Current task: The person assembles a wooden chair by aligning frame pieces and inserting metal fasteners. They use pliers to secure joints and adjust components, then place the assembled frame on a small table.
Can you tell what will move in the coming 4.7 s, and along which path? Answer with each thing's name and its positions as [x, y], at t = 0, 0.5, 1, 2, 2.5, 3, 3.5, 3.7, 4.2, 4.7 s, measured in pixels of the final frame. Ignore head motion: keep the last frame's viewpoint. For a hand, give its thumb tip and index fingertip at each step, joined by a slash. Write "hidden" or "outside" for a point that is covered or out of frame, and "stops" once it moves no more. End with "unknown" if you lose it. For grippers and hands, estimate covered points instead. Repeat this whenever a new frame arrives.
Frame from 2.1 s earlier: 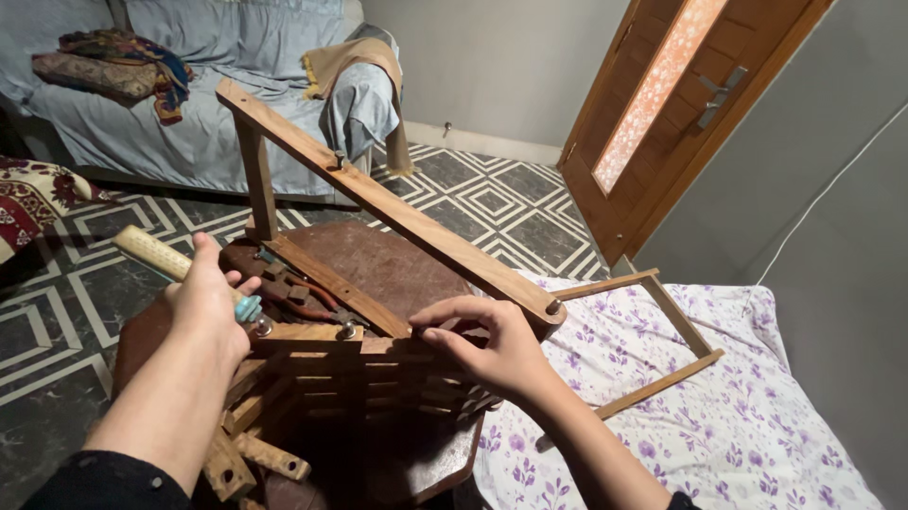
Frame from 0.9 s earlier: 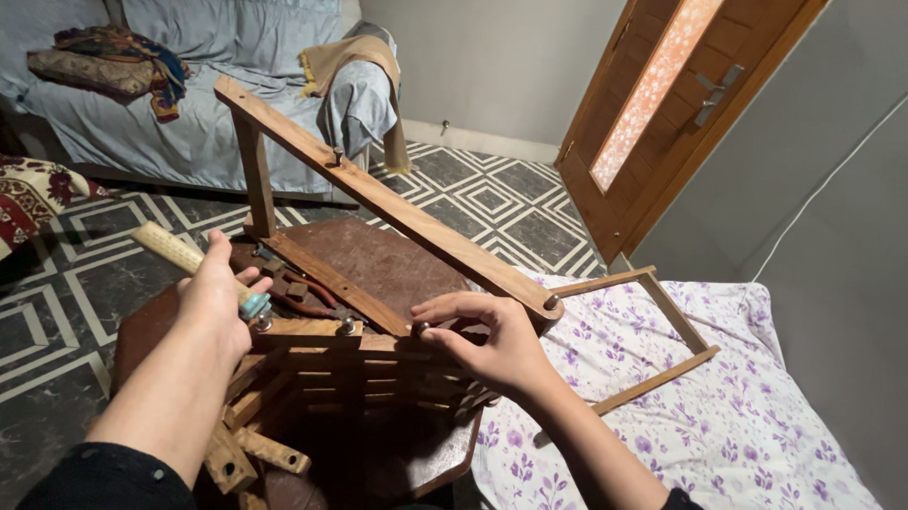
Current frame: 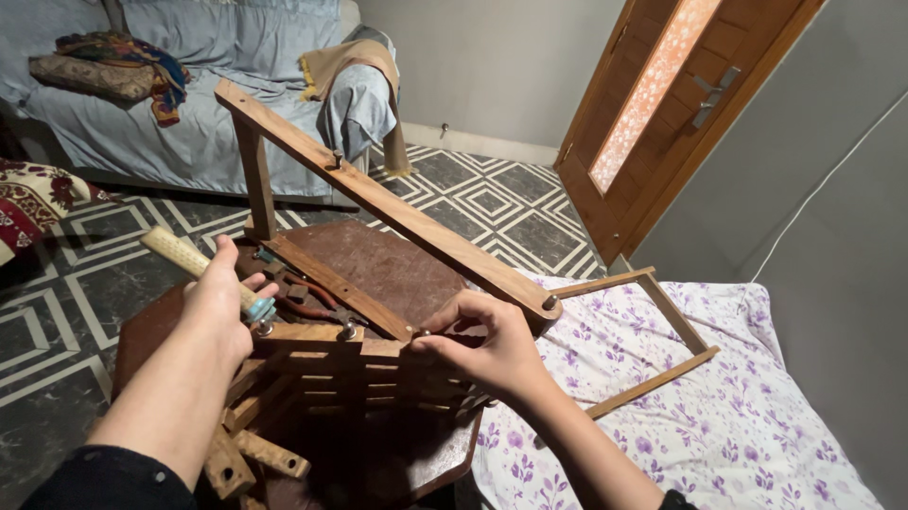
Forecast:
pliers with cream and teal handles: [210, 273] [212, 275] [212, 274] [216, 272] [219, 274] [229, 274] [223, 279] [224, 279] [221, 277] [232, 276]
metal cap nut: [421, 334] [419, 337] [420, 335] [416, 338] [421, 318] [423, 297] [420, 301] [428, 312] stops
left hand: [224, 236]/[230, 266] [228, 237]/[237, 265] [229, 235]/[236, 264] [233, 237]/[245, 263] [236, 239]/[247, 263] [245, 240]/[251, 264] [241, 243]/[249, 268] [240, 243]/[249, 265] [241, 240]/[250, 262] [249, 240]/[253, 264]
right hand: [422, 344]/[433, 333] [429, 341]/[419, 329] [424, 347]/[433, 332] [434, 346]/[425, 318] [421, 323]/[437, 317] [424, 302]/[425, 288] [412, 307]/[429, 287] [469, 328]/[477, 282] [511, 369]/[505, 325] [485, 336]/[481, 323]

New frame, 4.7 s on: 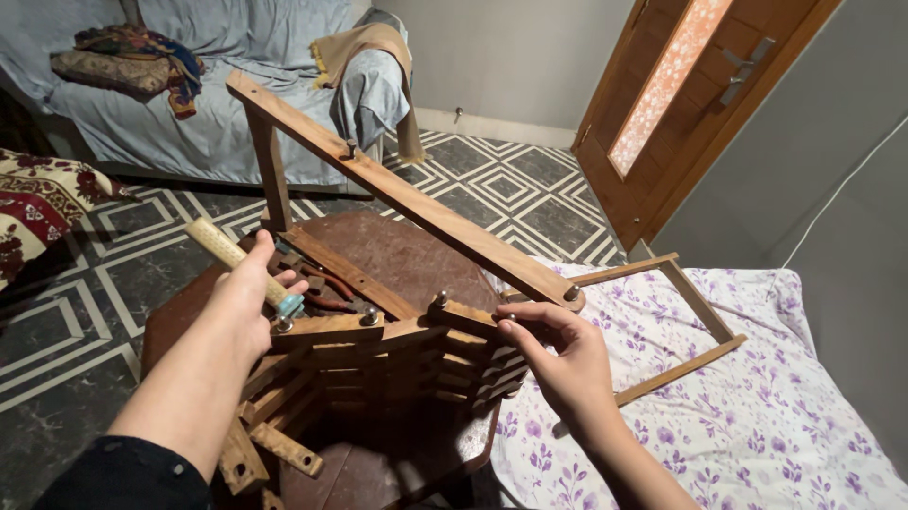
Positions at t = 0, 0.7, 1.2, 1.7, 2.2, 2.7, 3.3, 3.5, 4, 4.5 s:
pliers with cream and teal handles: [250, 269] [249, 270] [250, 270] [251, 270] [249, 269] [249, 268] [255, 266] [257, 257] [431, 235] [557, 242]
slatted wooden chair seat: [387, 364] [390, 366] [391, 367] [394, 371] [393, 373] [395, 373] [396, 370] [397, 373] [498, 365] [498, 365]
metal cap nut: [508, 317] [515, 322] [517, 324] [524, 327] [521, 326] [525, 331] [525, 331] [525, 337] [523, 341] hidden
left hand: [265, 232]/[270, 256] [264, 233]/[271, 256] [267, 234]/[273, 257] [267, 234]/[272, 258] [266, 235]/[270, 258] [268, 234]/[271, 257] [273, 231]/[278, 254] [275, 218]/[276, 242] [447, 167]/[455, 183] [603, 228]/[571, 159]
right hand: [506, 327]/[501, 314] [514, 334]/[508, 317] [512, 334]/[513, 318] [519, 340]/[517, 316] [519, 335]/[519, 325] [523, 343]/[515, 324] [518, 341]/[530, 334] [516, 350]/[531, 340] [640, 345]/[610, 349] [685, 358]/[635, 357]

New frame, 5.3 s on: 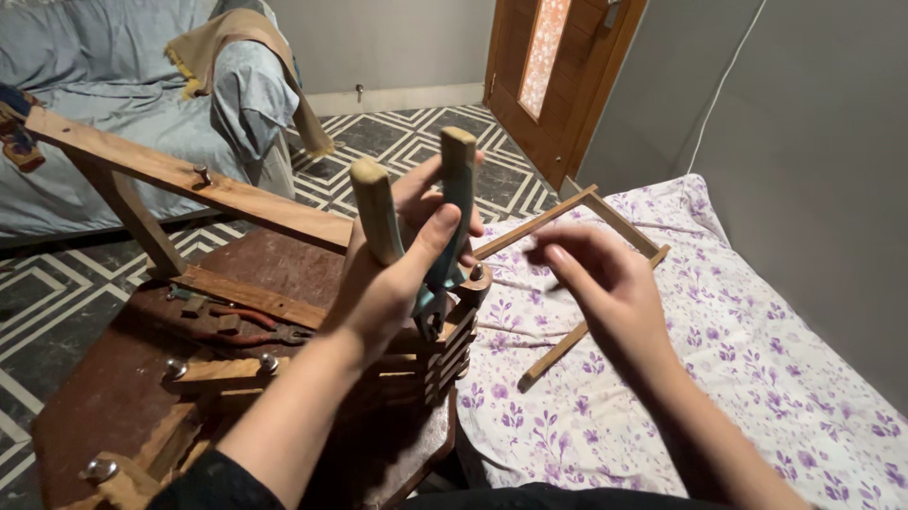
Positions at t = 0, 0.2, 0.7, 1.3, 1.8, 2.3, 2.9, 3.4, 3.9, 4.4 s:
pliers with cream and teal handles: [426, 248] [427, 246] [436, 218] [424, 234] [429, 225] [421, 180] [419, 242] [437, 173] [416, 255] [422, 275]
left hand: [461, 212]/[473, 160] [461, 208]/[495, 208] [409, 177]/[460, 190] [323, 156]/[464, 212] [366, 141]/[469, 131] [340, 177]/[379, 150] [350, 131]/[470, 190] [450, 218]/[436, 184] [379, 165]/[464, 190] [345, 163]/[489, 241]
right hand: [553, 252]/[538, 237] [512, 210]/[496, 112] [443, 229]/[416, 130] [396, 159]/[418, 115] [421, 246]/[392, 146] [332, 178]/[419, 138] [372, 259]/[348, 162] [363, 163]/[417, 141] [385, 203]/[365, 147] [387, 192]/[353, 58]

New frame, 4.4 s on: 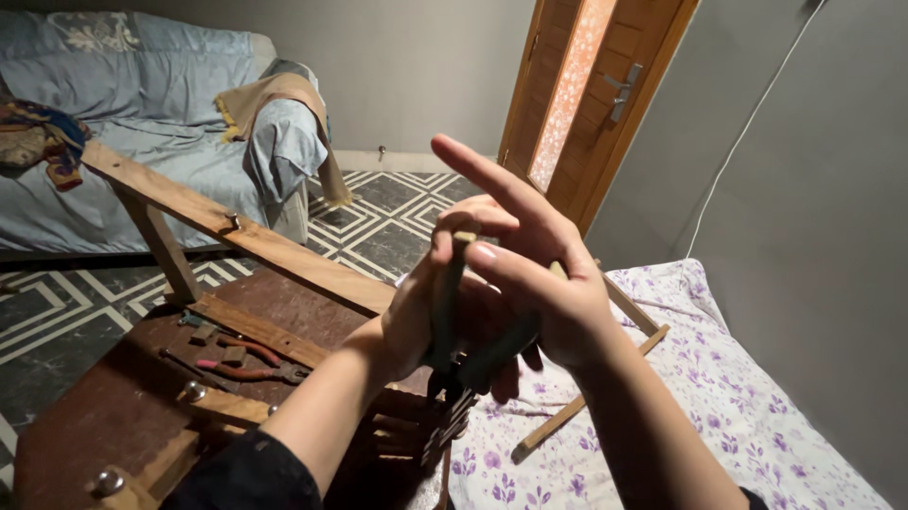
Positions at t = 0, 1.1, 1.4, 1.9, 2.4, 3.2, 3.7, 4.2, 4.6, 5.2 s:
pliers with cream and teal handles: [471, 326] [495, 247] [487, 246] [463, 256] [328, 277] [243, 308] [242, 311] [246, 314] [249, 316] [253, 317]
slatted wooden chair seat: [383, 436] [383, 436] [383, 436] [383, 436] [383, 436] [383, 436] [311, 453] stops
left hand: [414, 220]/[525, 302] [501, 284]/[493, 255] [490, 285]/[484, 246] [473, 282]/[487, 263] [293, 215]/[327, 203] [227, 258]/[253, 271] [232, 255]/[262, 270] [236, 256]/[268, 278] [241, 258]/[276, 284] [246, 258]/[281, 284]
right hand: [464, 253]/[444, 141] [413, 222]/[486, 148] [405, 246]/[480, 147] [379, 263]/[464, 160] [489, 235]/[490, 204] [443, 377]/[431, 323] [438, 370]/[443, 332] [431, 373]/[426, 321] [438, 374]/[432, 352] [440, 366]/[427, 330]

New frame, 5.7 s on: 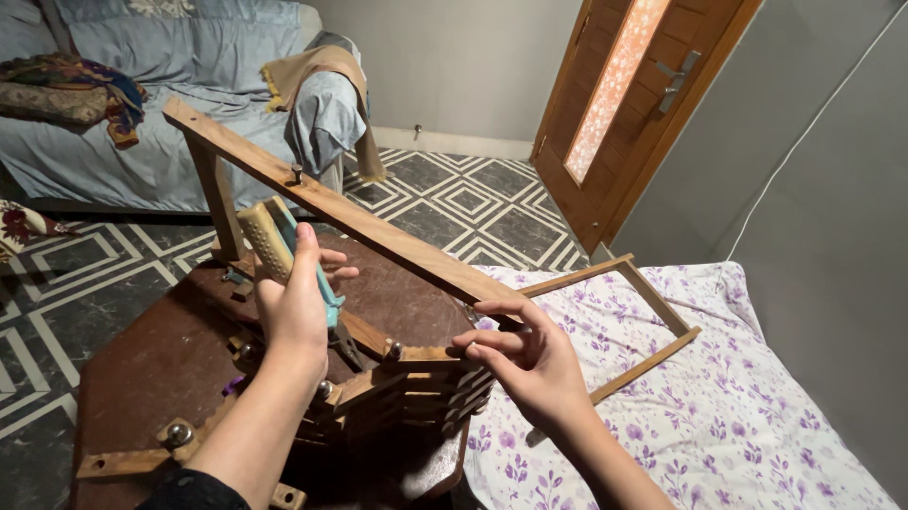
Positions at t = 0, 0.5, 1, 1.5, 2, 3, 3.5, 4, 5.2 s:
pliers with cream and teal handles: [304, 280] [305, 284] [304, 281] [303, 282] [304, 282] [313, 286] [313, 287] [317, 290] [322, 289]
left hand: [302, 227]/[322, 246] [305, 230]/[318, 244] [302, 226]/[321, 244] [303, 226]/[323, 245] [305, 226]/[333, 254] [313, 232]/[317, 244] [315, 232]/[323, 245] [321, 233]/[332, 253] [327, 234]/[331, 250]
right hand: [479, 347]/[481, 313] [476, 347]/[488, 316] [478, 358]/[465, 325] [478, 352]/[478, 333] [475, 351]/[478, 283] [479, 349]/[486, 322] [489, 353]/[512, 325] [477, 359]/[474, 328] [473, 355]/[475, 345]

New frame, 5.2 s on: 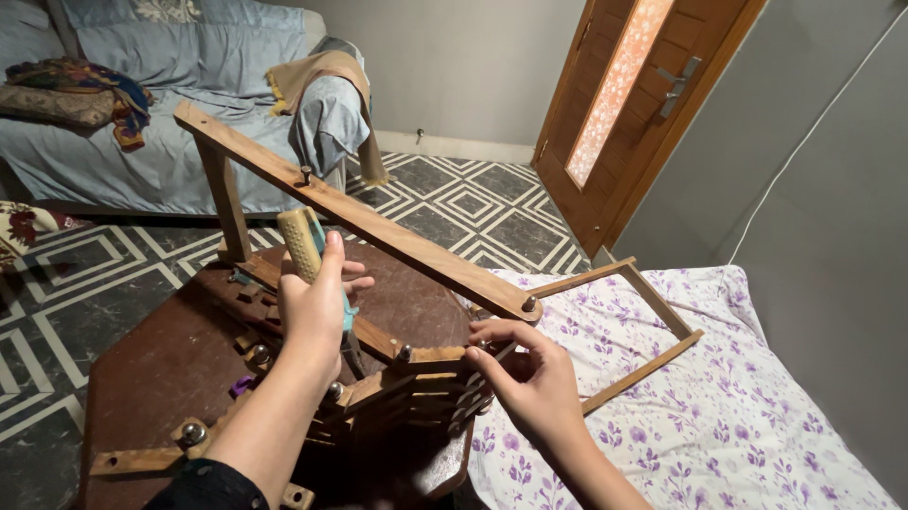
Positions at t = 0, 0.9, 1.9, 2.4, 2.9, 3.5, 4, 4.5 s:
left hand: [332, 235]/[336, 251] [335, 232]/[346, 248] [339, 233]/[351, 253] [340, 232]/[356, 269] [342, 234]/[350, 254] [347, 234]/[348, 248] [351, 238]/[350, 246] [356, 241]/[356, 249]

